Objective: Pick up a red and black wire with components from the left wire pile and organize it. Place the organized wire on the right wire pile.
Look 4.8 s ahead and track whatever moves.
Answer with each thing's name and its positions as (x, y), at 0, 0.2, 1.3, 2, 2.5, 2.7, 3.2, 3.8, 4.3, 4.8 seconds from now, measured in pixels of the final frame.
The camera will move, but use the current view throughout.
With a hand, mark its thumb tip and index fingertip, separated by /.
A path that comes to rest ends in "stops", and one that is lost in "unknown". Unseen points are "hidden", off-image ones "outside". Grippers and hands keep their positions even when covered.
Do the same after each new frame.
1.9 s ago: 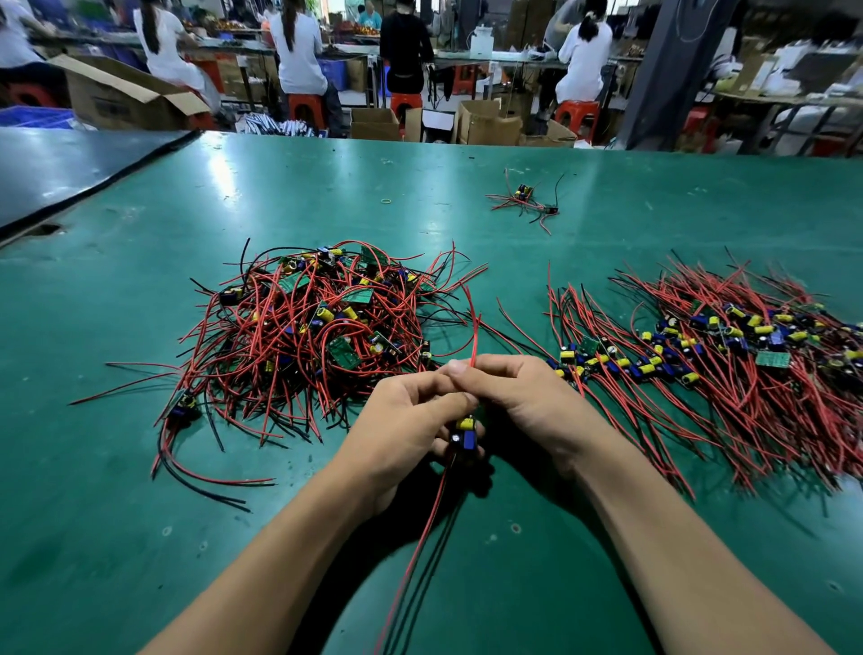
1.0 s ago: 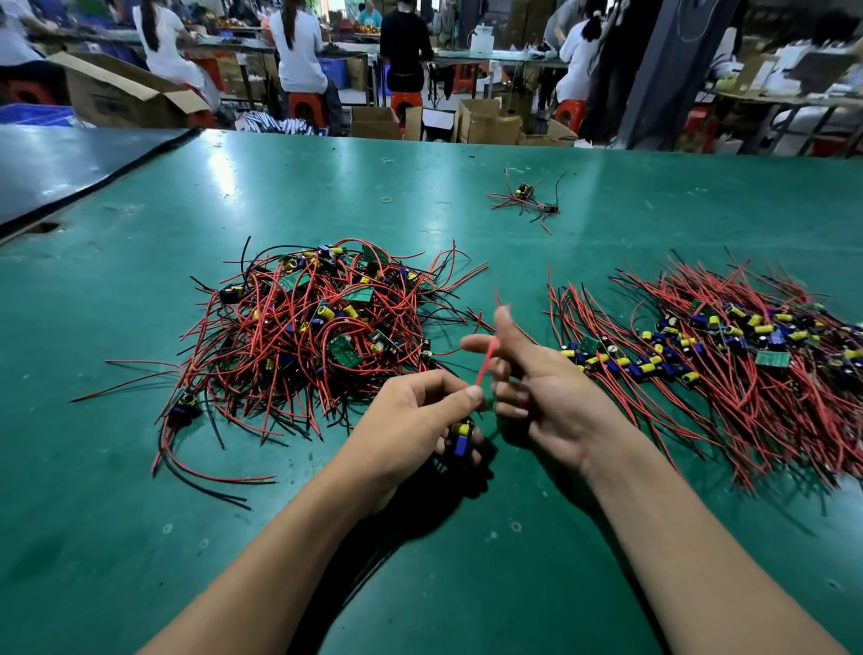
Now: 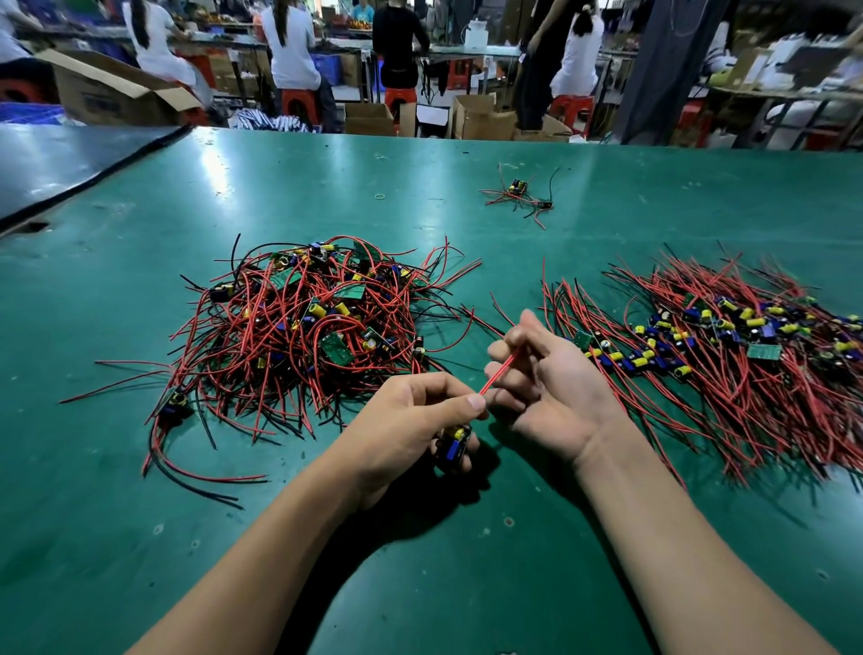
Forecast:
red and black wire with small circuit board: (454, 443) (454, 444) (443, 434) (450, 421) (465, 399) (456, 377) (562, 345) hidden hidden hidden
red and black wire with small circuit board: (418, 348) (418, 348) (418, 348) (418, 348) (418, 348) (418, 348) (418, 348) (424, 348) (479, 342) (473, 385)
left hand: (482, 402)/(481, 415) (482, 403)/(481, 417) (476, 397)/(474, 415) (447, 349)/(479, 389) (392, 319)/(467, 354) (379, 311)/(442, 319) (418, 375)/(414, 361) (422, 374)/(429, 363) (473, 388)/(450, 377) (466, 342)/(492, 392)
right hand: (522, 308)/(517, 338) (517, 309)/(536, 343) (496, 316)/(489, 347) (546, 283)/(483, 323) (526, 287)/(489, 324) (441, 353)/(461, 342) (528, 337)/(542, 320) (502, 343)/(504, 339) (481, 318)/(456, 324) (460, 348)/(451, 348)

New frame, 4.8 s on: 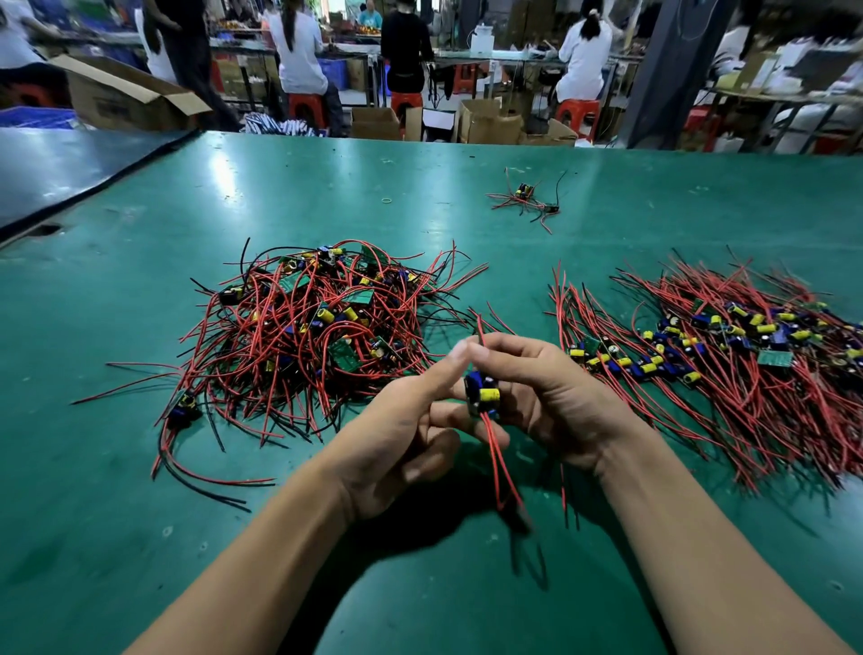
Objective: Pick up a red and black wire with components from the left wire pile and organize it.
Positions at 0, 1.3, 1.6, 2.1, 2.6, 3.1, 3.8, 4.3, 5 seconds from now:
red and black wire with small circuit board: (483, 392) (451, 437) (454, 446) (445, 439) (442, 450) (442, 449) (466, 405) (440, 335) (482, 378)
left hand: (475, 348)/(501, 398) (476, 412)/(469, 426) (483, 415)/(478, 425) (476, 403)/(476, 421) (483, 412)/(477, 429) (481, 408)/(482, 423) (459, 408)/(472, 364) (436, 357)/(433, 314) (467, 365)/(486, 370)
right hand: (469, 354)/(460, 353) (450, 370)/(438, 383) (484, 346)/(480, 356) (450, 365)/(441, 391) (500, 340)/(493, 367) (547, 296)/(498, 346) (468, 370)/(467, 388) (454, 333)/(459, 386) (457, 326)/(446, 357)

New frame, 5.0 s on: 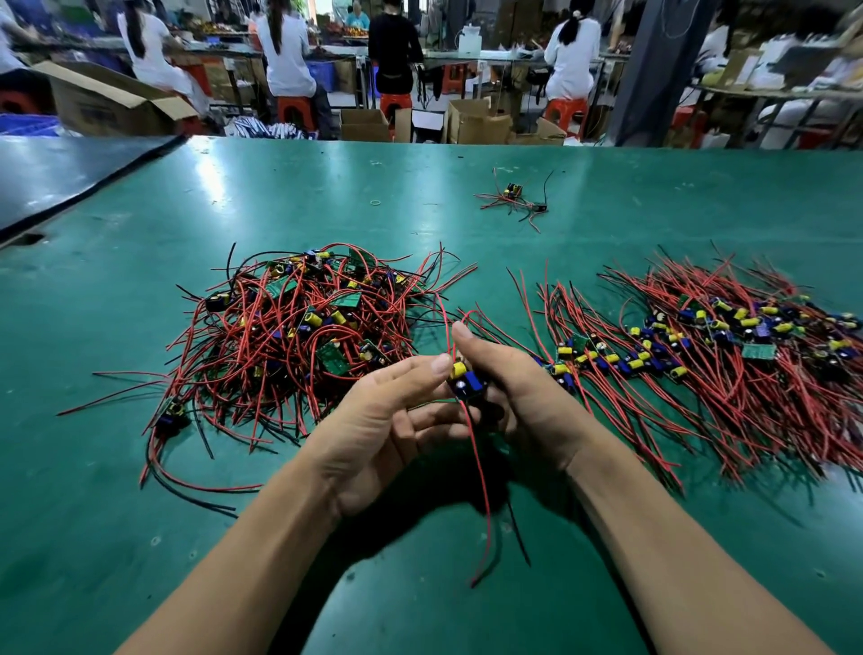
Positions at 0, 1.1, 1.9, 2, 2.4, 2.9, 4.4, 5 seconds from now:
red and black wire with small circuit board: (465, 380) (458, 441) (455, 463) (452, 468) (444, 459) (446, 453) (442, 451) (428, 446)
left hand: (451, 366)/(471, 371) (465, 409)/(479, 416) (465, 393)/(486, 408) (466, 399)/(483, 415) (463, 395)/(475, 409) (455, 388)/(467, 398) (461, 381)/(470, 403) (365, 318)/(442, 352)
right hand: (441, 328)/(432, 359) (450, 371)/(440, 383) (433, 372)/(416, 377) (436, 371)/(417, 383) (476, 335)/(469, 348) (437, 349)/(429, 383) (518, 294)/(473, 339) (478, 324)/(464, 364)

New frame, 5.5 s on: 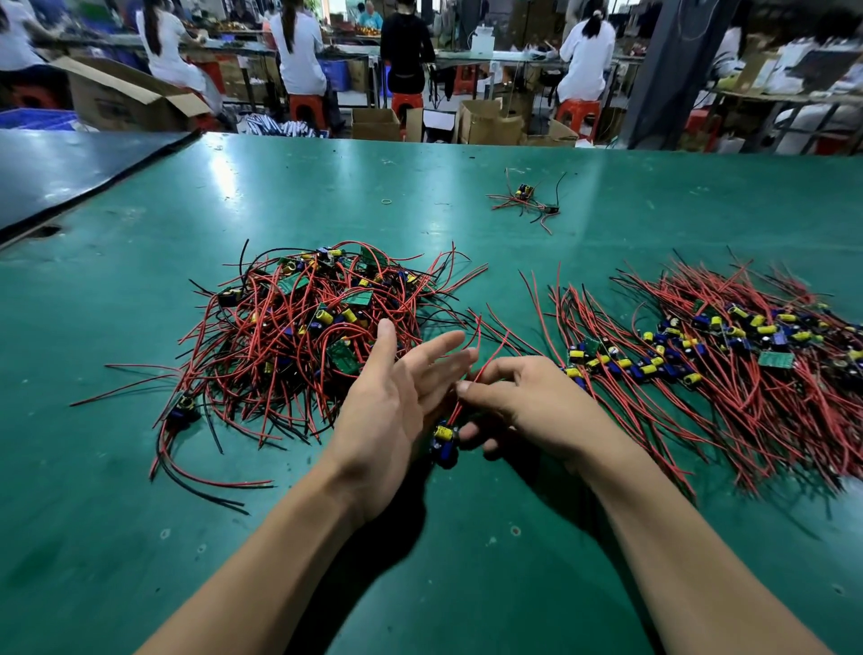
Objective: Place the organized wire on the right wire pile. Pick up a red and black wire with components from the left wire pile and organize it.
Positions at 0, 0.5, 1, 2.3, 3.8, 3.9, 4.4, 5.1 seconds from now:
red and black wire with small circuit board: (444, 443) (575, 354) hidden hidden hidden hidden hidden hidden
red and black wire with small circuit board: hidden hidden hidden (486, 353) (462, 422) (461, 436) (446, 433) (468, 447)
left hand: (388, 324)/(466, 339) (431, 376)/(439, 376) (420, 379)/(394, 377) (441, 370)/(443, 355) (464, 399)/(473, 404) (471, 394)/(476, 406) (479, 399)/(480, 425) (477, 394)/(490, 410)
right hand: (455, 382)/(469, 394) (529, 332)/(563, 300) (495, 363)/(497, 370) (483, 339)/(485, 338) (470, 351)/(472, 347) (467, 360)/(464, 348) (451, 369)/(435, 375) (490, 318)/(463, 366)

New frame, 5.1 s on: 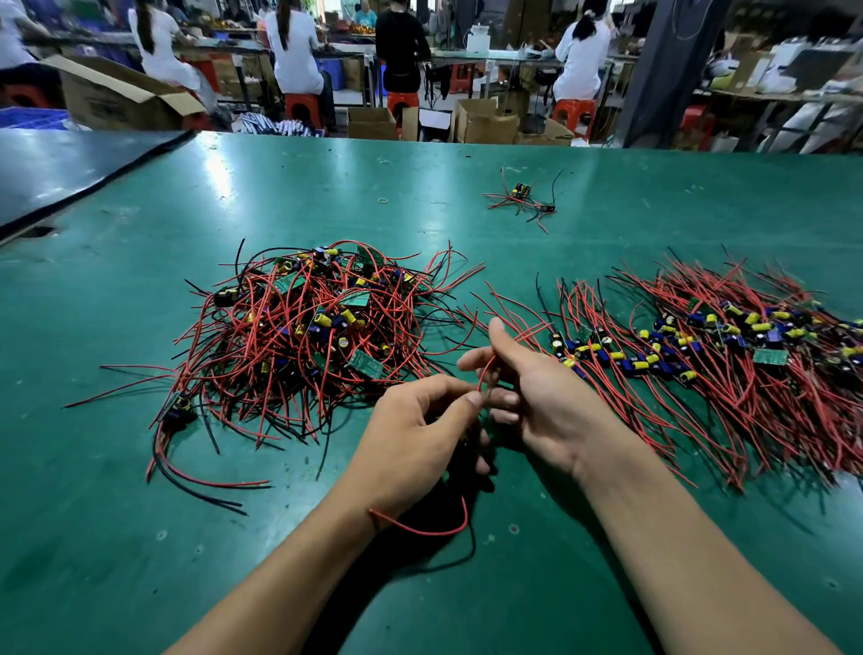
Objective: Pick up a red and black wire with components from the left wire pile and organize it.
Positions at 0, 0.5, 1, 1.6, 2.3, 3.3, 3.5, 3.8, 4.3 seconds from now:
red and black wire with small circuit board: (465, 446) (453, 449) (453, 449) (449, 441) (451, 445) (444, 343) (465, 322) (476, 405) (457, 420)
left hand: (474, 393)/(487, 409) (469, 396)/(470, 417) (470, 401)/(472, 420) (470, 398)/(473, 419) (474, 401)/(479, 420) (429, 347)/(427, 320) (452, 375)/(457, 346) (473, 377)/(479, 386) (474, 408)/(482, 396)
right hand: (487, 316)/(460, 365) (475, 329)/(453, 368) (514, 313)/(506, 349) (486, 329)/(473, 353) (545, 292)/(502, 341) (469, 314)/(463, 364) (481, 323)/(490, 358) (459, 359)/(486, 378) (483, 315)/(464, 354)

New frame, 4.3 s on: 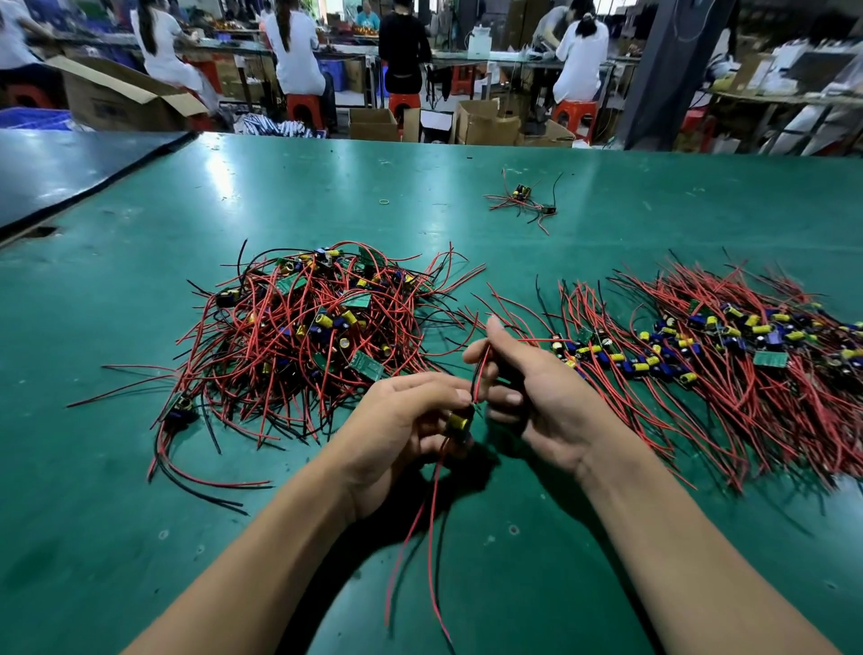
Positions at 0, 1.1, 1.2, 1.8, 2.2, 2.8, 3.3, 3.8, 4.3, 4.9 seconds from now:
red and black wire with small circuit board: (457, 421) (456, 440) (457, 442) (445, 441) (454, 456) (449, 446) (449, 450) (447, 453) stops
left hand: (474, 409)/(482, 397) (479, 410)/(473, 414) (479, 407)/(482, 410) (469, 388)/(473, 398) (480, 402)/(484, 411) (473, 399)/(475, 408) (477, 400)/(478, 411) (474, 398)/(475, 408) (475, 400)/(475, 412) (479, 402)/(484, 414)
right hand: (484, 316)/(465, 356) (478, 334)/(452, 359) (478, 328)/(445, 363) (464, 336)/(440, 373) (487, 339)/(486, 376) (454, 357)/(446, 409) (499, 331)/(477, 355) (498, 315)/(466, 356) (495, 327)/(472, 372) (516, 304)/(479, 359)

